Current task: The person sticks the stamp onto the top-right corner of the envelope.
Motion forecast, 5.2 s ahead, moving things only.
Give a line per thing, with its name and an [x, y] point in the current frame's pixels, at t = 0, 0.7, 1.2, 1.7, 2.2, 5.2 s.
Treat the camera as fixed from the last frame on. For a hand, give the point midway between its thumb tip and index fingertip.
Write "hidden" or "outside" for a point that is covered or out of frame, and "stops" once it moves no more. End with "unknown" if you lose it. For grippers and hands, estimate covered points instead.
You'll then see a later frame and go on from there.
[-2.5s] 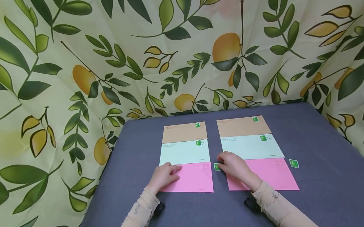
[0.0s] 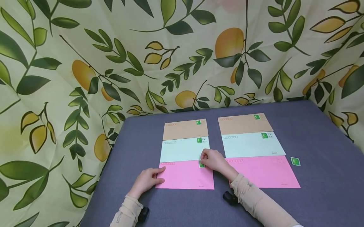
right hand: [203, 162] [203, 164] [203, 164] [203, 163] [215, 160] [303, 158]

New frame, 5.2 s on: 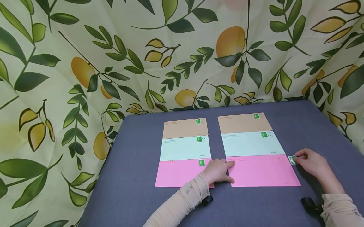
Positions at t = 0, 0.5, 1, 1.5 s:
green postage stamp: [293, 160] [283, 156] [276, 159] hidden
right hand: [302, 158] [290, 154] [282, 158] unknown

